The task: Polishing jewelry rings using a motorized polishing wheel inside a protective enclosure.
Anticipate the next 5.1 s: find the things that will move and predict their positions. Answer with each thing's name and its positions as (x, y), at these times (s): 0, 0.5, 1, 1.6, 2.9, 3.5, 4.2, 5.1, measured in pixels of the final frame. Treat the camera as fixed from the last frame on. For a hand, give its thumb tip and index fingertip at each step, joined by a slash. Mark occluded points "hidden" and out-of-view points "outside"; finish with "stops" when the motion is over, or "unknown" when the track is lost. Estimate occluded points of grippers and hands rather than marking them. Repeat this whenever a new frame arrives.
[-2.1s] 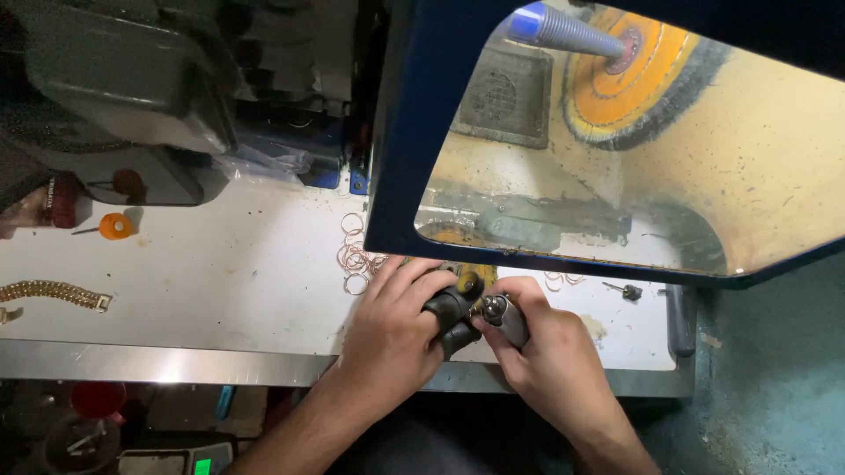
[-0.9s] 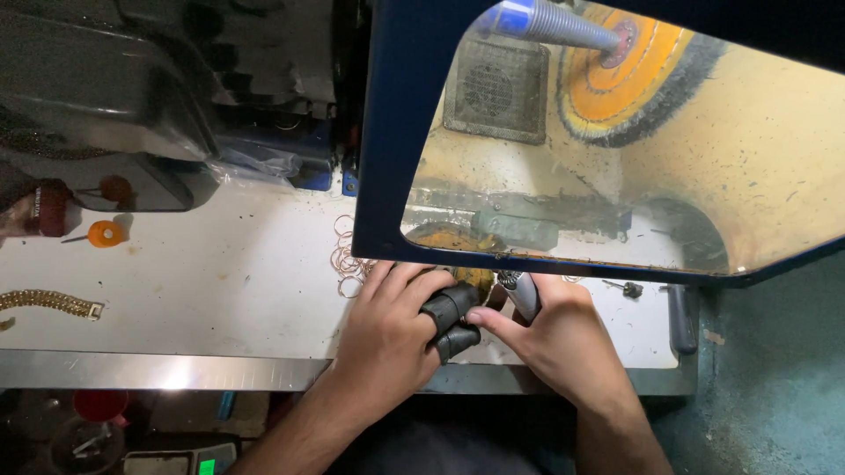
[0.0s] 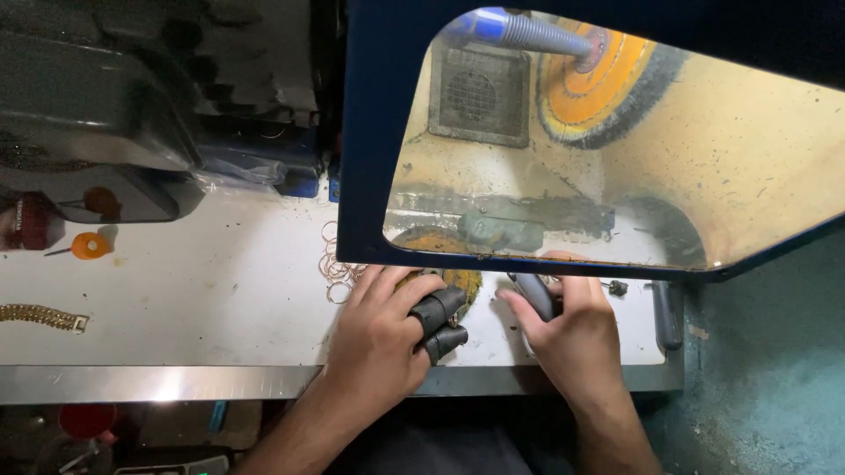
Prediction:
gray rotary polishing handpiece: (533, 293) (509, 332) (502, 326) stops
left hand: (451, 330)/(438, 306) (444, 328)/(447, 302) (408, 329)/(437, 307) (412, 331)/(438, 311) (409, 337)/(427, 327) (415, 335)/(434, 322) (411, 337)/(432, 327) (408, 335)/(435, 318)
right hand: (506, 299)/(551, 300) (485, 344)/(503, 308) (478, 332)/(493, 305) stops

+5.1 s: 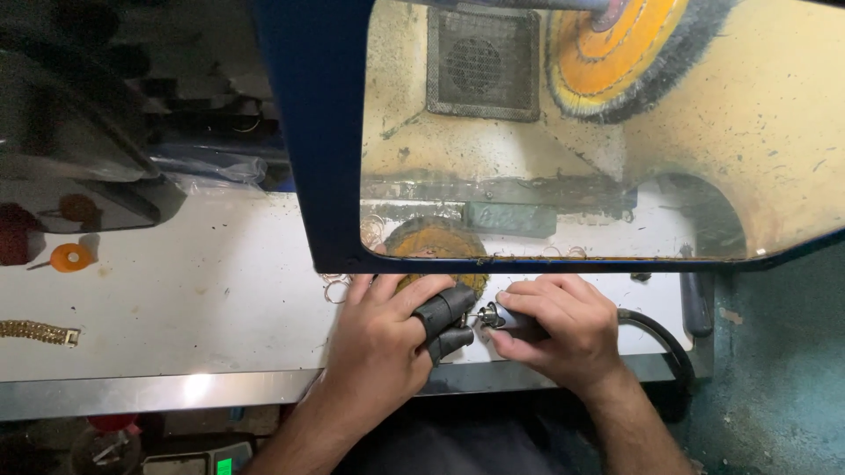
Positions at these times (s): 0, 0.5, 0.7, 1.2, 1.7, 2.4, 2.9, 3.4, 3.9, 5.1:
gray rotary polishing handpiece: (511, 318) (511, 319) (511, 318) (515, 322) (519, 321) (598, 300) (658, 301) (619, 269) (510, 284) (507, 276)
thin gold ring: (465, 318) (465, 319) (466, 319) (466, 320) (465, 319) (425, 325) hidden hidden hidden hidden
left hand: (411, 335)/(439, 317) (413, 339)/(439, 321) (413, 342)/(433, 327) (411, 343)/(440, 320) (428, 332)/(441, 316) (436, 346)/(412, 297) (355, 307)/(306, 255) (348, 300)/(320, 259) (350, 302)/(329, 271) (408, 352)/(417, 331)
right hand: (487, 324)/(503, 300) (486, 324)/(501, 299) (488, 325)/(501, 299) (490, 330)/(501, 304) (494, 327)/(507, 299) (568, 290)/(604, 279) (619, 290)/(670, 273) (593, 266)/(607, 232) (476, 295)/(510, 300) (483, 287)/(501, 240)

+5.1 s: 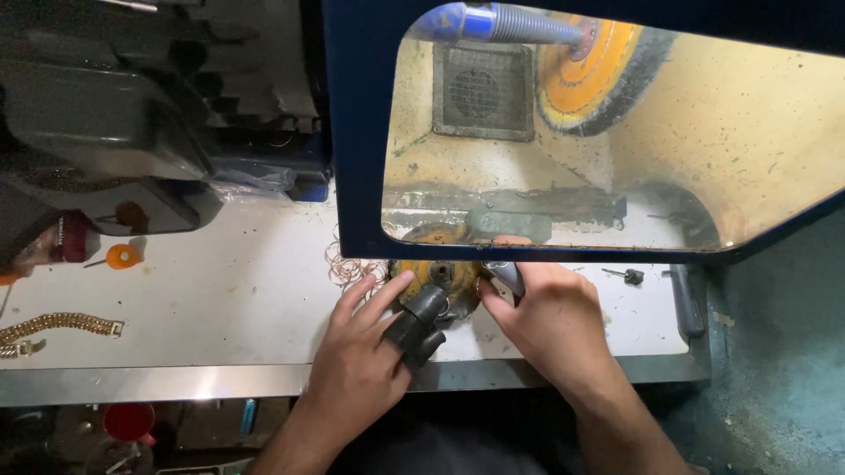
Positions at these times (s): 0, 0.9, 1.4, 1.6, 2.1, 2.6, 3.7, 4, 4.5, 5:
left hand: (416, 344)/(423, 323) (459, 327)/(454, 291) (439, 321)/(438, 297) (448, 325)/(442, 308) (442, 336)/(441, 286) (446, 333)/(438, 310) (426, 323)/(433, 290) (426, 330)/(431, 293) (446, 326)/(430, 289) (442, 327)/(429, 295)
right hand: (484, 287)/(499, 243) (468, 297)/(508, 262) (466, 310)/(493, 270) (465, 313)/(504, 290) (458, 317)/(516, 301) (454, 318)/(509, 298) (487, 284)/(508, 255) (486, 286)/(509, 286) (484, 278)/(486, 248) (484, 273)/(491, 240)

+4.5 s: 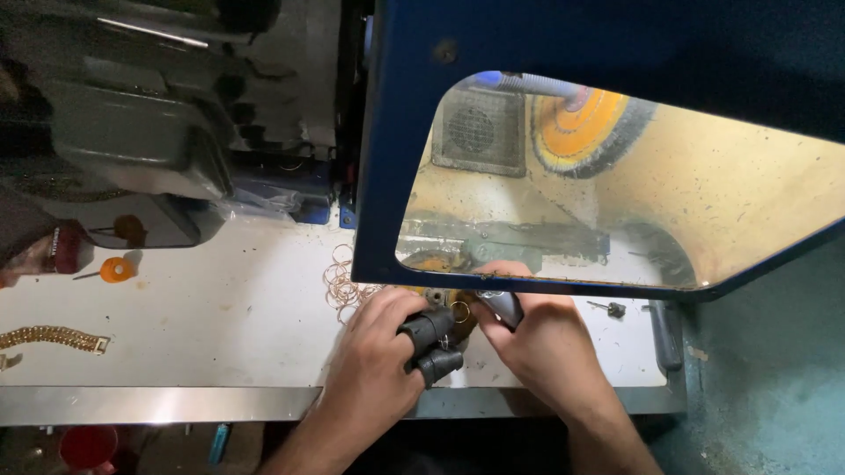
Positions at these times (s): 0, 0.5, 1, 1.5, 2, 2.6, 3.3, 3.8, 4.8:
gray rotary polishing handpiece: (500, 305) (500, 302) (505, 305) (503, 327) (500, 333) (495, 336) (503, 331) (509, 317) (523, 324)
left hand: (439, 352)/(426, 315) (435, 353)/(425, 321) (431, 359)/(428, 320) (418, 349)/(425, 322) (422, 342)/(427, 317) (424, 345)/(430, 319) (417, 357)/(429, 339) (422, 354)/(433, 338) (420, 359)/(436, 326)
right hand: (478, 306)/(480, 277) (478, 302)/(485, 269) (473, 309)/(487, 274) (478, 330)/(484, 299) (467, 337)/(475, 322) (466, 345)/(475, 318) (463, 344)/(487, 307) (462, 342)/(502, 325) (507, 328)/(527, 303)

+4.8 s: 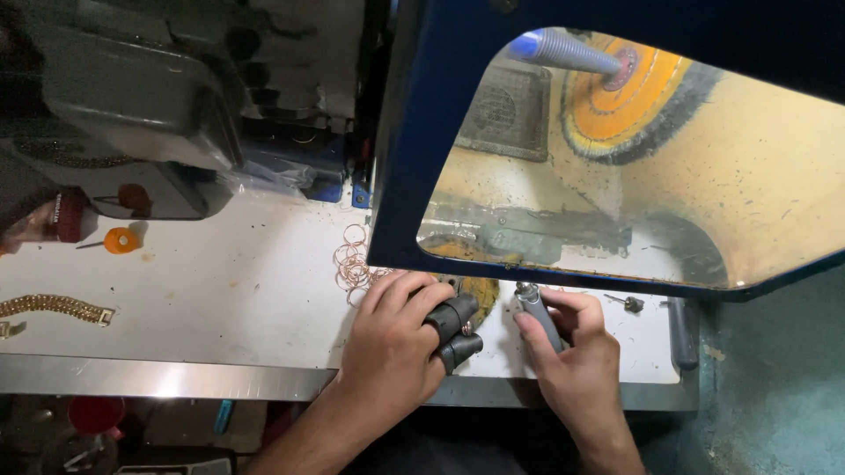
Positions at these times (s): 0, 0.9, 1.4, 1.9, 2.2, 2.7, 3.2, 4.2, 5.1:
gray rotary polishing handpiece: (539, 315) (536, 338) (514, 335) (517, 338) (517, 336) (516, 334) (515, 336) (520, 337) (514, 331)
right hand: (522, 319)/(544, 293) (522, 348)/(537, 318) (490, 344)/(508, 318) (493, 348)/(507, 320) (492, 344)/(507, 319) (490, 341)/(506, 317) (491, 342)/(505, 317) (496, 346)/(510, 319) (493, 340)/(509, 317)

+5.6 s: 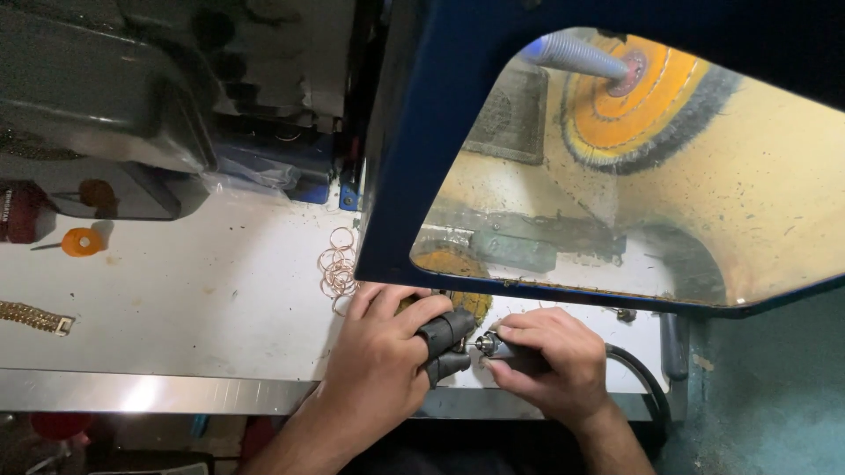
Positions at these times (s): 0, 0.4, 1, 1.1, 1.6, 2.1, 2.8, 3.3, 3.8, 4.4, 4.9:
gray rotary polishing handpiece: (510, 351) (512, 350) (512, 348) (511, 351) (510, 347) (640, 339) (598, 302) (590, 301) (563, 329) (505, 302) (579, 321)
thin gold ring: hidden hidden hidden hidden hidden hidden hidden hidden (529, 327) (468, 339) (463, 336)
left hand: (417, 355)/(448, 327) (415, 353)/(445, 330) (420, 349)/(450, 327) (427, 350)/(447, 330) (420, 351)/(451, 328) (463, 367)/(450, 320) (365, 315)/(336, 269) (353, 318)/(343, 279) (375, 338)/(361, 290) (423, 355)/(453, 318) (435, 349)/(448, 321)
right hand: (485, 362)/(500, 333) (485, 362)/(503, 334) (487, 357)/(503, 328) (486, 363)/(501, 333) (486, 356)/(501, 332) (604, 328)/(662, 313) (558, 303)/(591, 252) (558, 298)/(583, 262) (525, 330)/(544, 337) (477, 332)/(492, 262) (532, 313)/(578, 266)

